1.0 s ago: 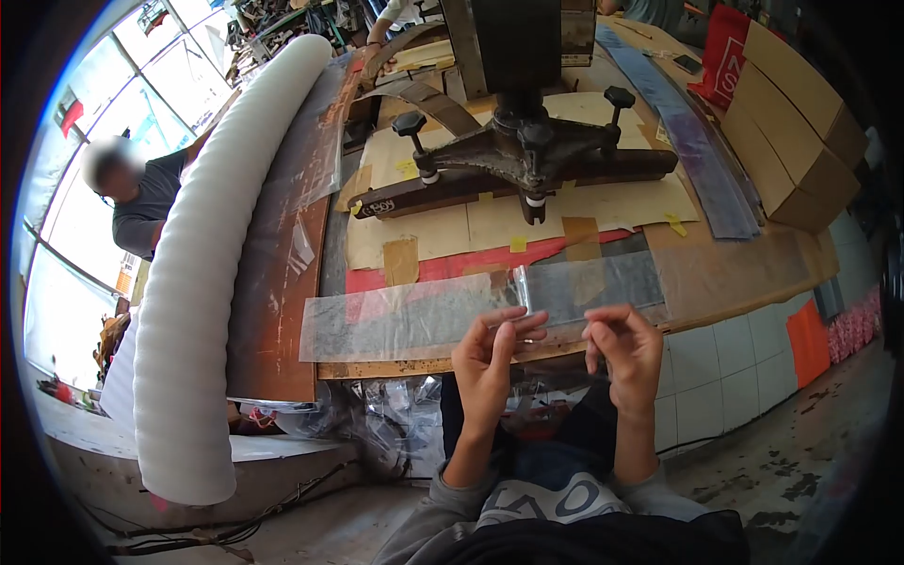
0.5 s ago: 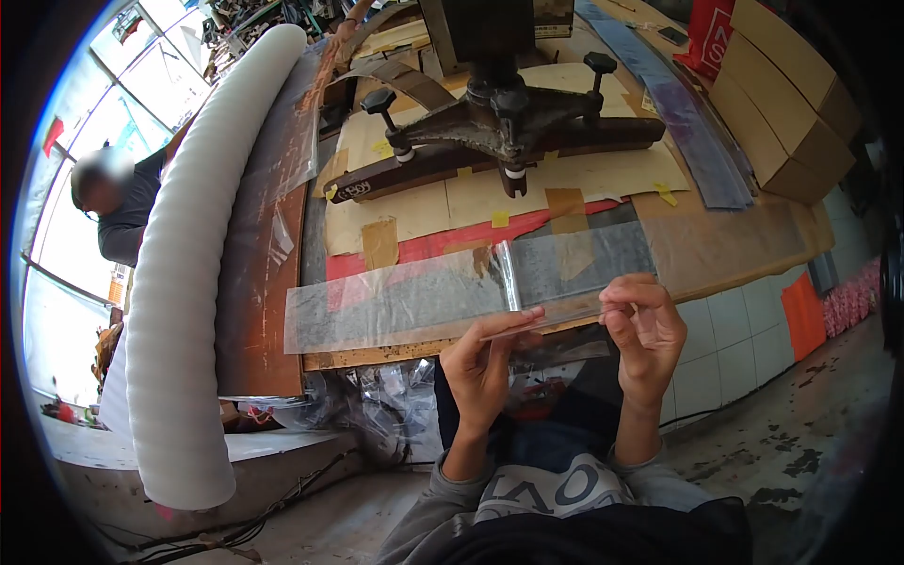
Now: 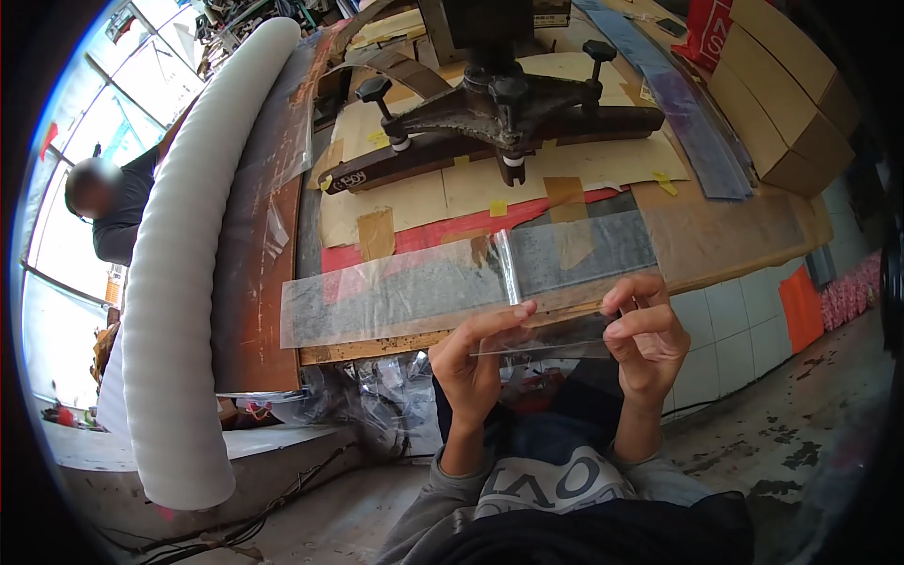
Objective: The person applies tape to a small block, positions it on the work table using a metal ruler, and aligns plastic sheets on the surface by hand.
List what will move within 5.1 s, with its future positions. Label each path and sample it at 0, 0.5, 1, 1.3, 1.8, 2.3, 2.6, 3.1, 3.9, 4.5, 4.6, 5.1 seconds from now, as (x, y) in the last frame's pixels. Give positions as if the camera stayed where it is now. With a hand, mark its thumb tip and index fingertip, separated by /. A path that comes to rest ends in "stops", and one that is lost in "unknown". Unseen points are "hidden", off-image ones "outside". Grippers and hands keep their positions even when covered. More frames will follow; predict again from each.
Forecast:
narrow clear plastic strip: (551, 336) (552, 338) (329, 442) (298, 468) (360, 492) (521, 427) (513, 335) (518, 324) (504, 293) (505, 293) (504, 293) (489, 270)
left hand: (503, 322)/(514, 314) (504, 334)/(516, 329) (228, 406)/(223, 400) (193, 440)/(186, 434) (216, 434)/(220, 439) (504, 406)/(498, 400) (526, 353)/(514, 341) (525, 327)/(513, 318) (508, 342)/(497, 334) stops
right hand: (598, 339)/(611, 329) (584, 342)/(597, 319) (608, 411)/(601, 407) (680, 392)/(679, 389) (708, 303)/(708, 302) (580, 274)/(574, 283) (567, 241)/(563, 247) (560, 245)/(553, 246) (569, 213)/(561, 181) (567, 210)/(560, 182) (566, 211)/(560, 182) (610, 81)/(605, 80)

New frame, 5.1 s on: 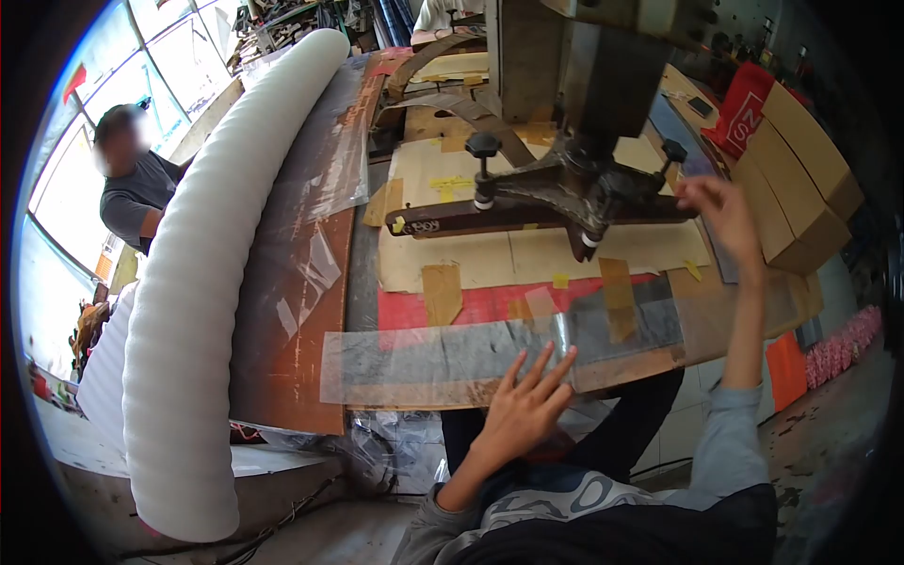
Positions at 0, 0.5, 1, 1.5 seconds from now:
right hand: (681, 189)/(673, 184) (585, 130)/(576, 127) (557, 137)/(530, 128) (575, 132)/(554, 121)

